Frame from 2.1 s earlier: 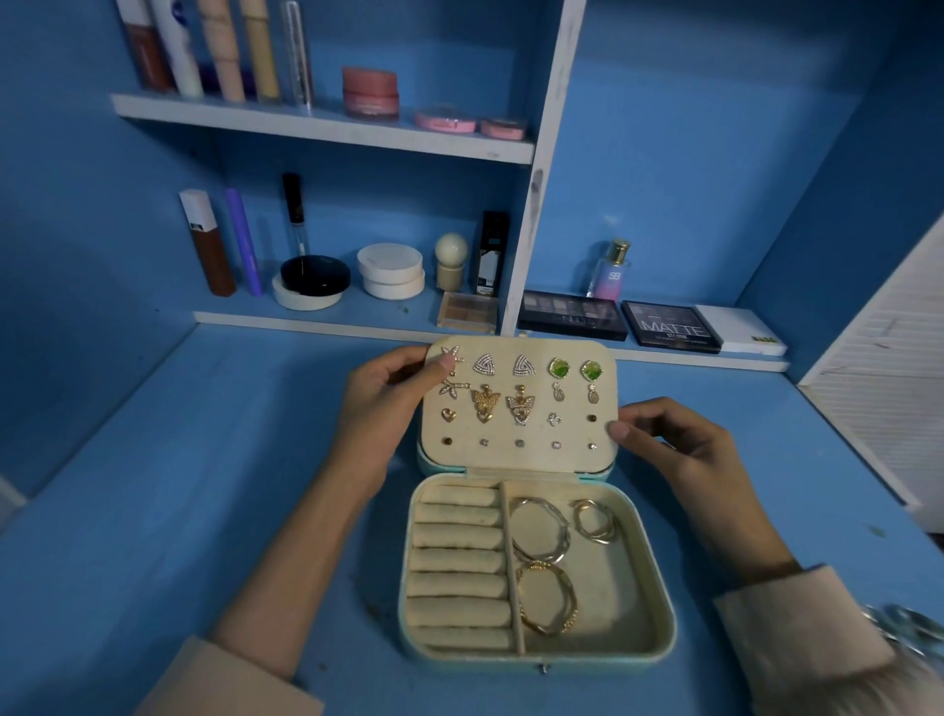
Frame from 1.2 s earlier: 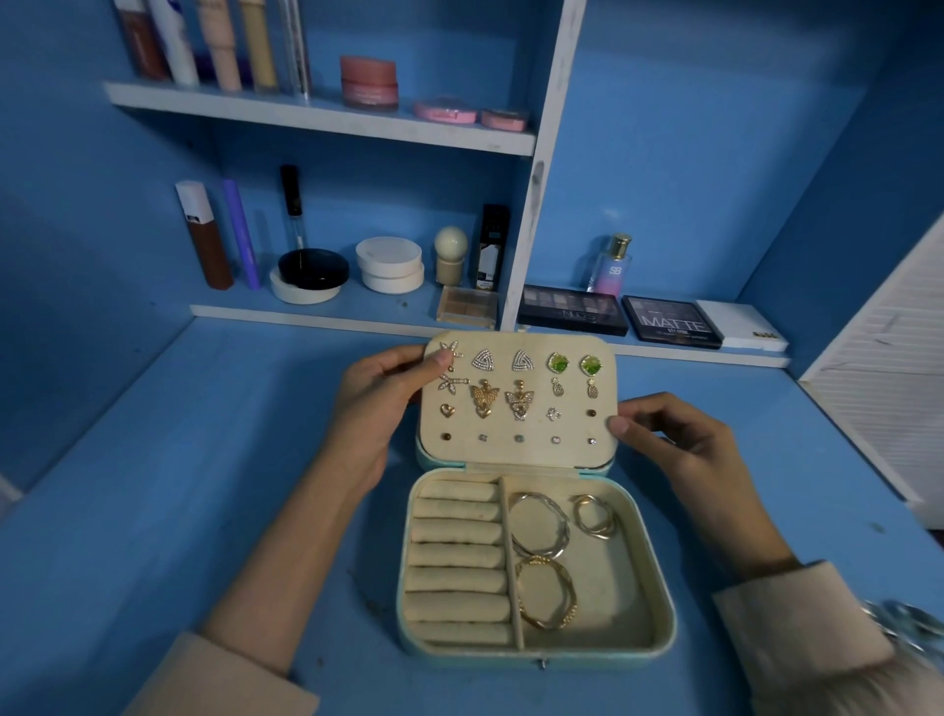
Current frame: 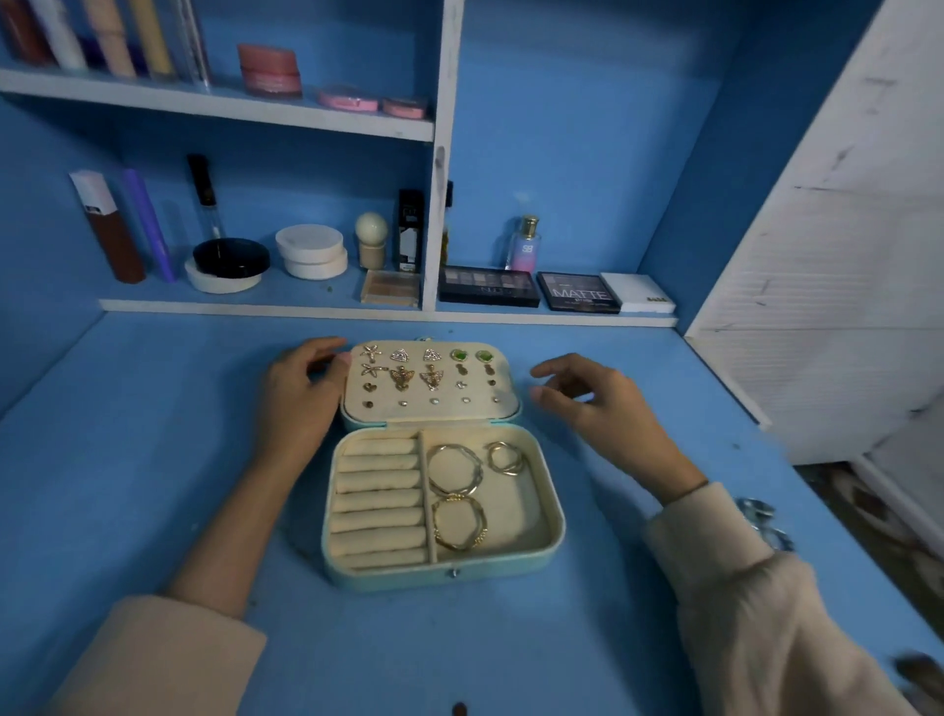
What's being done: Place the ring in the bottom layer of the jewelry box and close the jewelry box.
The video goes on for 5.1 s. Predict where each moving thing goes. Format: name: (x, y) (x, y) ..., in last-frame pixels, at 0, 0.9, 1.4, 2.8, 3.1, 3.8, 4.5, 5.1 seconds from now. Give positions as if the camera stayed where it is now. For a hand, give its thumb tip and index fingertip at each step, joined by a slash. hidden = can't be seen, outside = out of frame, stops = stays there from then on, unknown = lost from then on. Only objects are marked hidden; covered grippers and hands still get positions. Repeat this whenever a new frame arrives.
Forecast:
left hand: (341, 353)/(344, 338) (334, 344)/(337, 323) (333, 344)/(337, 323) (348, 328)/(357, 315) (348, 327)/(358, 314) (354, 330)/(362, 317) (355, 332)/(362, 319) (350, 331)/(354, 317)
right hand: (529, 388)/(531, 377) (614, 470)/(616, 423) (546, 410)/(538, 386) (364, 439)/(363, 423) (378, 438)/(378, 421) (386, 450)/(377, 444) (411, 463)/(389, 462) (417, 465)/(377, 455)

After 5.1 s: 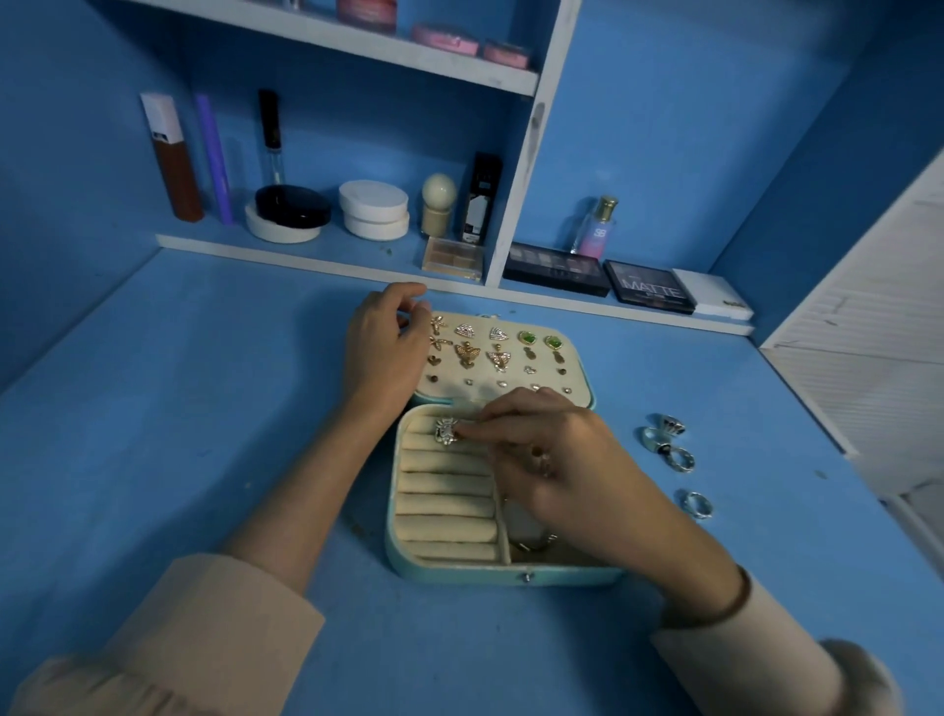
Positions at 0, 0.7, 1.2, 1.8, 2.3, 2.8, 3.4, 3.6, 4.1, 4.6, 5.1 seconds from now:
slim ornate silver ring: (696, 505) (699, 500) (506, 427) (418, 440) (412, 451) (415, 453) (422, 455) (422, 450) stops
left hand: (419, 297)/(423, 283) (418, 301)/(424, 286) (420, 299)/(426, 284) (423, 295)/(425, 278) (423, 295)/(426, 279) (422, 295)/(424, 280) (417, 293)/(421, 279) (415, 291)/(420, 277) (418, 290)/(421, 273) (404, 403)/(416, 422) (406, 442)/(429, 466)
right hand: (491, 452)/(447, 434) (690, 520)/(684, 502) (509, 431)/(486, 409) (432, 432)/(409, 420) (439, 448)/(423, 457) (439, 444)/(418, 446) (436, 458)/(423, 446) (440, 457)/(424, 426) (442, 457)/(425, 448) (430, 446)/(423, 428) (436, 445)/(425, 437)

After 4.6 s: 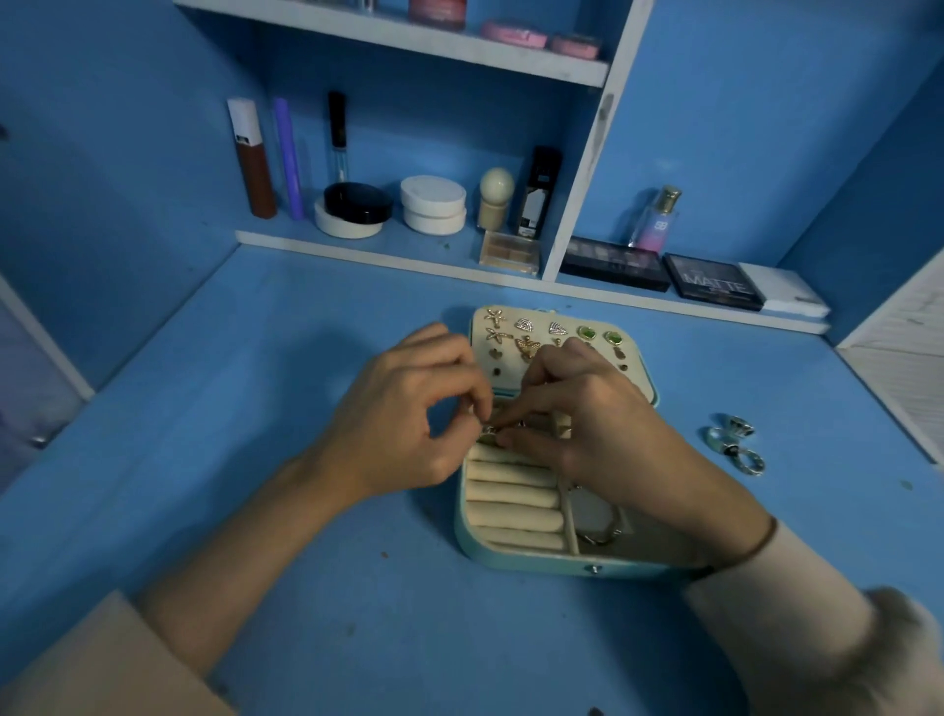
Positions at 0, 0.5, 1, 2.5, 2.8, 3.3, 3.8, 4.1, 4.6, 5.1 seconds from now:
wide silver ring: (739, 427) (739, 427) (739, 427) (737, 418) (664, 380) (536, 427) (527, 440) (530, 444) stops
left hand: (471, 394)/(481, 412) (472, 432)/(492, 456) (460, 366)/(486, 379) (507, 326)/(513, 302) (510, 379)/(542, 404) (502, 425)/(537, 443) (512, 435)/(544, 459) (516, 436)/(543, 460) (487, 394)/(518, 421) (490, 408)/(484, 438)
right hand: (494, 436)/(486, 419) (499, 435)/(487, 427) (507, 445)/(493, 444) (738, 432)/(721, 412) (669, 389)/(649, 366) (542, 431)/(521, 406) (529, 449)/(516, 427) (530, 454)/(523, 437) (532, 448)/(527, 444) (534, 447)/(530, 448)

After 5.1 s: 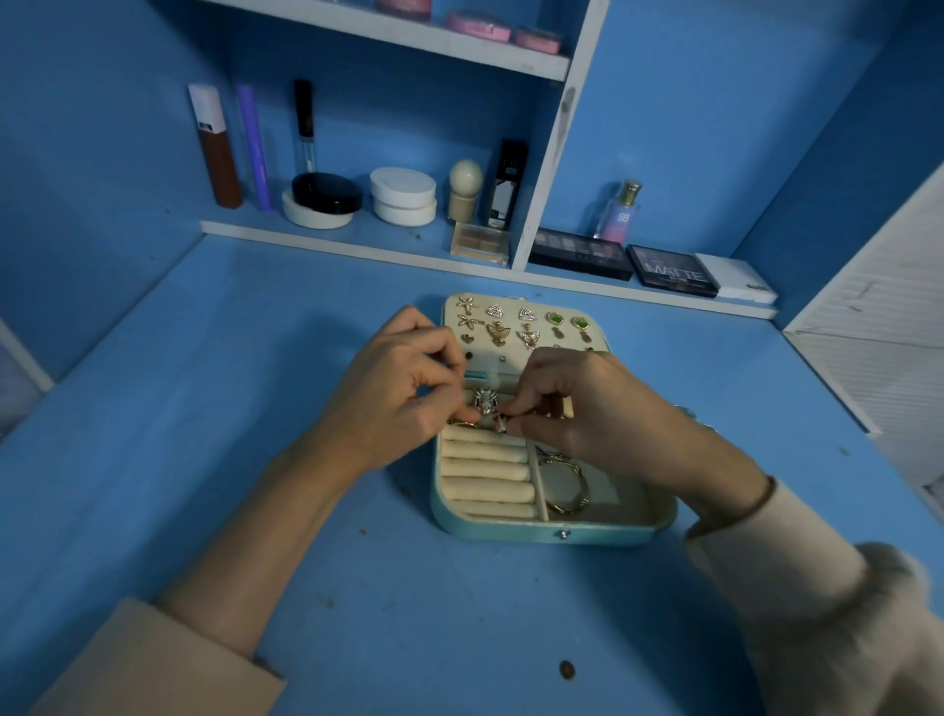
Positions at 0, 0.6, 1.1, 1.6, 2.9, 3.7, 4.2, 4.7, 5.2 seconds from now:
thin silver ring with dark setting: (704, 432) (704, 432) (700, 429) (616, 400) (480, 444) stops
silver ring with round black stone: (686, 413) (686, 413) (686, 413) (686, 413) (686, 413) (686, 413) (683, 415) (681, 416) (657, 388)
left hand: (462, 388)/(458, 418) (450, 367)/(500, 366) (451, 354)/(494, 352) (457, 394)/(504, 414) (449, 429)/(458, 480) (468, 407)/(516, 351) (503, 419)/(521, 327) (501, 433)/(521, 331) (502, 433)/(521, 326)
right hand: (506, 425)/(502, 426) (624, 376)/(599, 372) (692, 450)/(696, 421) (616, 409)/(601, 400) (500, 448)/(482, 453) (492, 440)/(475, 435) (543, 402)/(523, 396) (675, 415)/(657, 391) (655, 396)/(641, 379)

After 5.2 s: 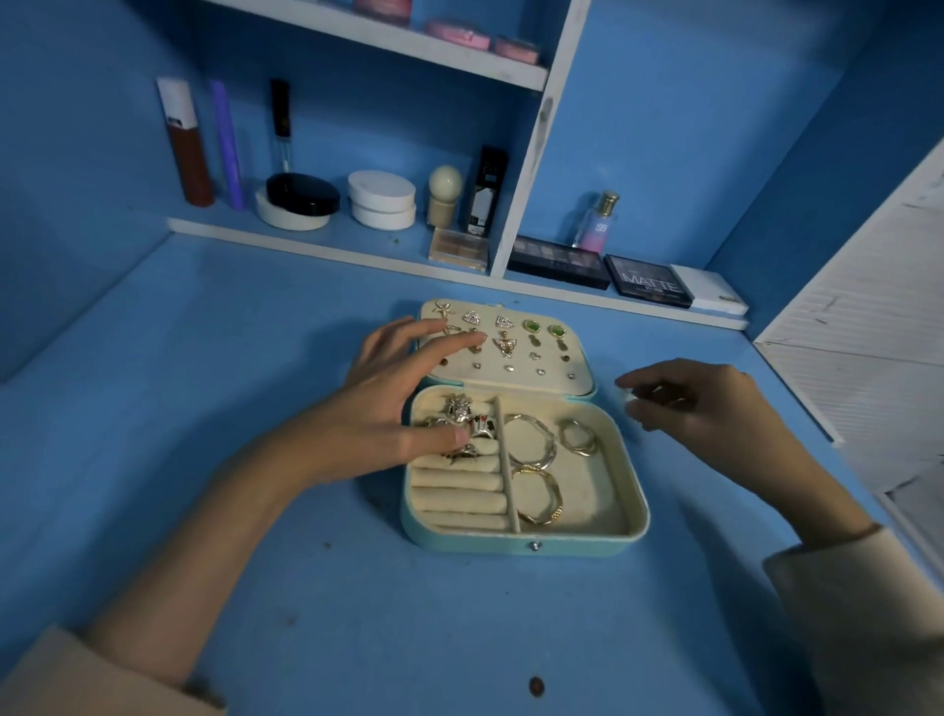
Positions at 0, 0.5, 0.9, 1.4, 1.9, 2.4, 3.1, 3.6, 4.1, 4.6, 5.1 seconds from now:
turquoise jewelry box: (518, 431) (518, 431) (518, 431) (518, 431) (518, 431) (518, 431) (514, 427) (527, 355) (543, 383) (542, 391) (533, 405)
silver ring with round black stone: (631, 397) (484, 442) (468, 465) (455, 487) (455, 491) (458, 481) (458, 481) (458, 481) (458, 481) hidden hidden
left hand: (474, 443)/(496, 334) (447, 425)/(461, 435) (426, 485)/(464, 504) (429, 481)/(450, 521) (431, 479)/(459, 513) (399, 384)/(446, 378) (431, 316)/(451, 310) (451, 252)/(450, 200) (447, 333)/(496, 271) (413, 391)/(497, 344) (529, 355)/(543, 312)
right hand: (629, 405)/(616, 388) (491, 443)/(468, 431) (473, 462)/(453, 454) (464, 498)/(449, 490) (464, 494)/(445, 495) (523, 421)/(484, 405) (571, 338)/(571, 331) (606, 277)/(616, 244) (639, 353)/(641, 315) (642, 444)/(589, 386) (562, 435)/(522, 389)

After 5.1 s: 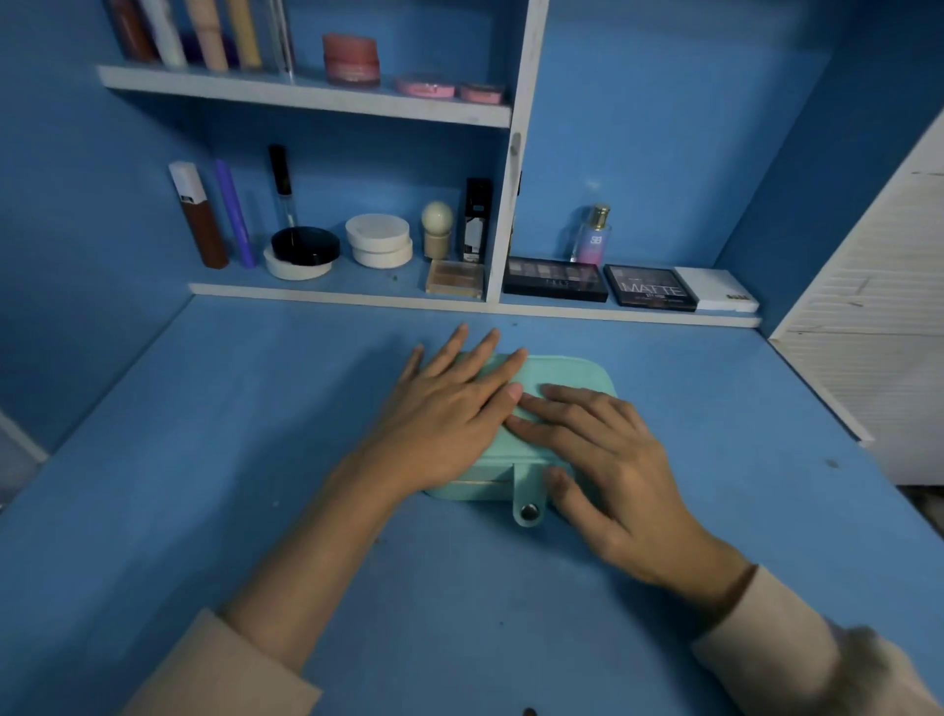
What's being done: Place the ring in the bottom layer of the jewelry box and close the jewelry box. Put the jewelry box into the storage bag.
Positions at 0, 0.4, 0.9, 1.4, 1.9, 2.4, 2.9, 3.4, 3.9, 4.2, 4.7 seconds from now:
turquoise jewelry box: (519, 434) (519, 434) (515, 434) (514, 433) (528, 422) (546, 408) (569, 391) (620, 457) (739, 409) stops
tan canvas storage bag: hidden hidden hidden hidden outside outside outside (425, 316) (492, 369) (463, 366) (478, 370)
left hand: (514, 385)/(528, 340) (512, 384)/(526, 336) (516, 387)/(528, 338) (509, 399)/(528, 353) outside unknown
right hand: (546, 464)/(508, 420) (509, 481)/(511, 416) (506, 482)/(515, 416) (506, 497)/(509, 435) outside outside (456, 345)/(456, 247) (545, 446)/(547, 343) (747, 255)/(759, 267) (486, 324)/(473, 316) (443, 496)/(438, 441)

